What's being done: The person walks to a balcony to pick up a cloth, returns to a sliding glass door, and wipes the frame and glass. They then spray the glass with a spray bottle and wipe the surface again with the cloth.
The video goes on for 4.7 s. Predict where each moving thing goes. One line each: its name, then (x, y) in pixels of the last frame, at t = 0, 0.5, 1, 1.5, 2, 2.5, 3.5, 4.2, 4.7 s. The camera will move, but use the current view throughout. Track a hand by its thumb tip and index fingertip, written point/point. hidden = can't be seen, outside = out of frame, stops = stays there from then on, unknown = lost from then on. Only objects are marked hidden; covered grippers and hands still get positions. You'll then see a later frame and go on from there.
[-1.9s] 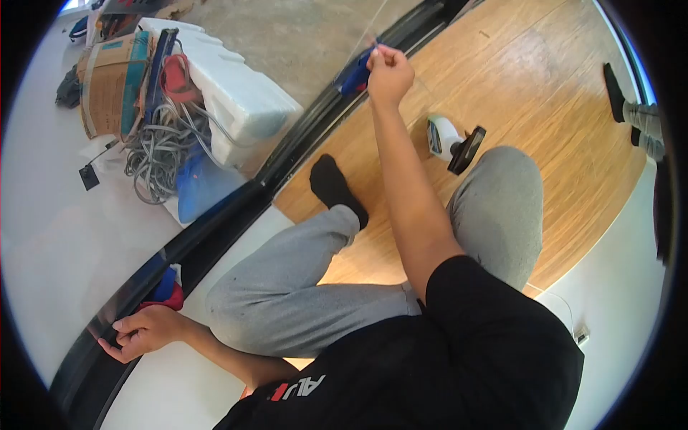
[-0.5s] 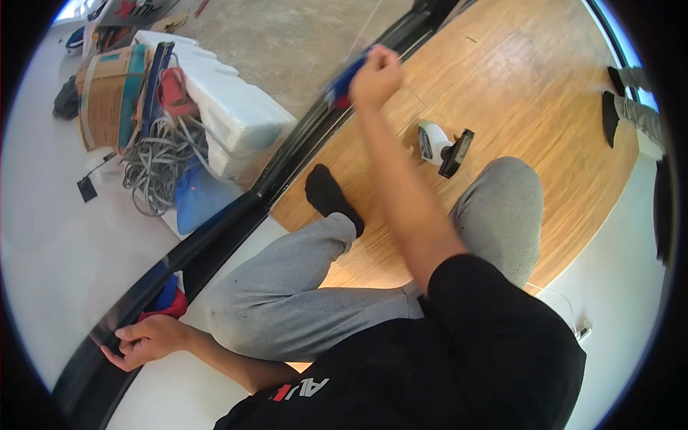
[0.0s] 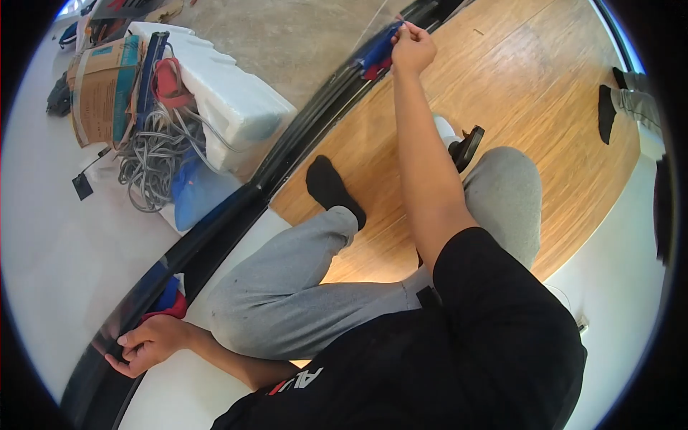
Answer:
navy, grey and red cloth: (378, 54) (384, 54) (384, 49) (380, 52) (381, 54) (344, 93) (319, 118) (407, 10) (314, 91)
blue, red and white cloth: (170, 300) (170, 298) (171, 298) (169, 297) (171, 298) (168, 300) (169, 299) (173, 325) (135, 385)
left hand: (118, 339)/(107, 352) (116, 340)/(107, 355) (117, 340)/(107, 354) (117, 340)/(107, 352) (118, 340)/(107, 354) (115, 341)/(108, 354) (115, 341)/(108, 353) (119, 344)/(111, 362) (96, 411)/(105, 426)
right hand: (399, 28)/(399, 28) (402, 25)/(401, 25) (400, 21)/(400, 21) (399, 33)/(398, 32) (362, 63)/(361, 66) (355, 76)/(356, 77) (333, 91)/(333, 93) (374, 17)/(378, 18) (327, 56)/(338, 53)

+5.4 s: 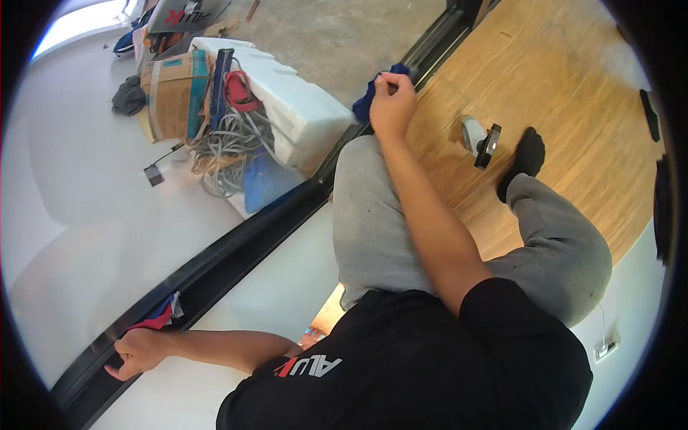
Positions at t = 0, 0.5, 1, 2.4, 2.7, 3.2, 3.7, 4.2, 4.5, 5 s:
navy, grey and red cloth: (368, 100) (387, 50) (395, 55) (390, 34) (395, 32) outside outside outside stops
right hand: (371, 77)/(377, 80) (370, 54)/(373, 55) (391, 51)/(392, 53) (361, 51)/(369, 47) (369, 47)/(377, 44) outside outside stops

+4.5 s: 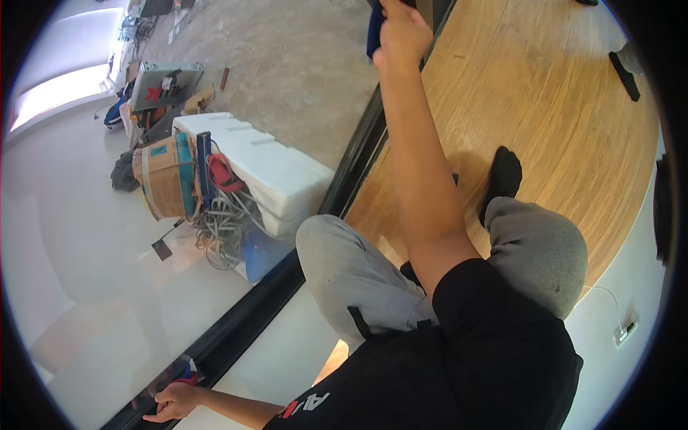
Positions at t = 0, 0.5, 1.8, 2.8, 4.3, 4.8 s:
navy, grey and red cloth: (374, 32) (373, 32) outside (356, 90) hidden hidden
right hand: outside/(386, 1) outside/(385, 4) outside (310, 95)/(353, 69) unknown

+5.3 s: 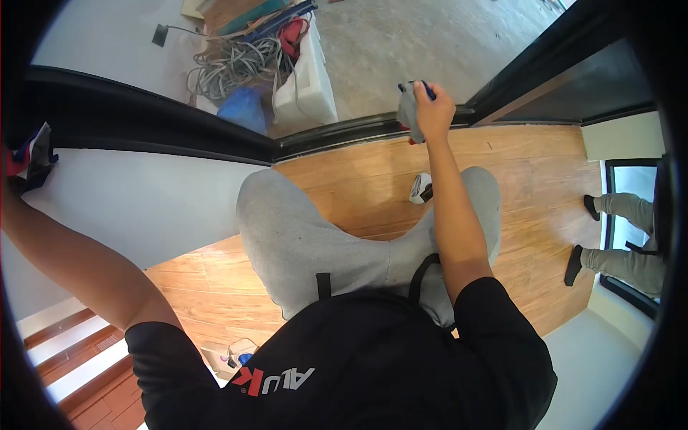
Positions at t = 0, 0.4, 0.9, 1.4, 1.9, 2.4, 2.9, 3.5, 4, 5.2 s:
navy, grey and red cloth: (410, 111) (386, 101) (382, 71) (392, 53) (391, 58) (387, 55) (374, 71) outside outside outside
blue, red and white cloth: (32, 159) (39, 153) (47, 140) (52, 137) (50, 140) (48, 142) (44, 142) (266, 198) (210, 187) (237, 108)
right hand: (414, 81)/(419, 85) (398, 69)/(404, 74) (401, 39)/(408, 39) (404, 17)/(414, 18) (408, 18)/(417, 22) (401, 18)/(412, 20) (378, 27)/(384, 26) outside outside unknown

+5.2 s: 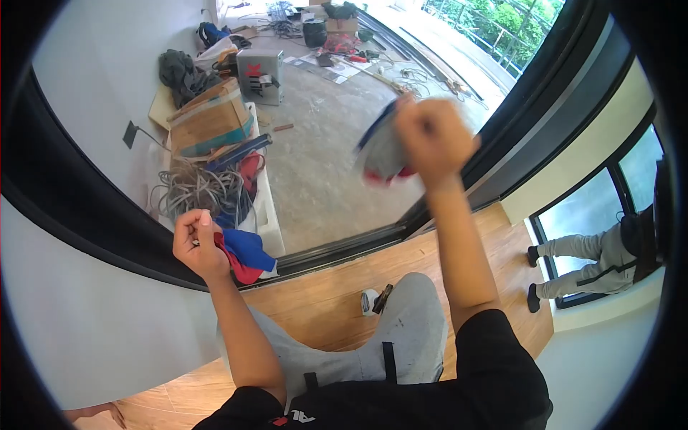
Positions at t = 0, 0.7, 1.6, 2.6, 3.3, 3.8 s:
navy, grey and red cloth: (385, 147) (415, 133) (459, 115) (406, 129) (414, 108) (252, 151)
blue, red and white cloth: (244, 256) (245, 253) (247, 252) (246, 253) (273, 266) (279, 212)
left hand: (202, 212)/(204, 213) (196, 214)/(203, 214) (196, 216)/(203, 212) (199, 218)/(204, 214) (249, 228)/(249, 223) (246, 148)/(223, 127)
right hand: (414, 99)/(424, 108) (457, 87)/(463, 97) (485, 77)/(490, 83) (426, 86)/(438, 92) (429, 49)/(444, 57) (279, 138)/(286, 126)

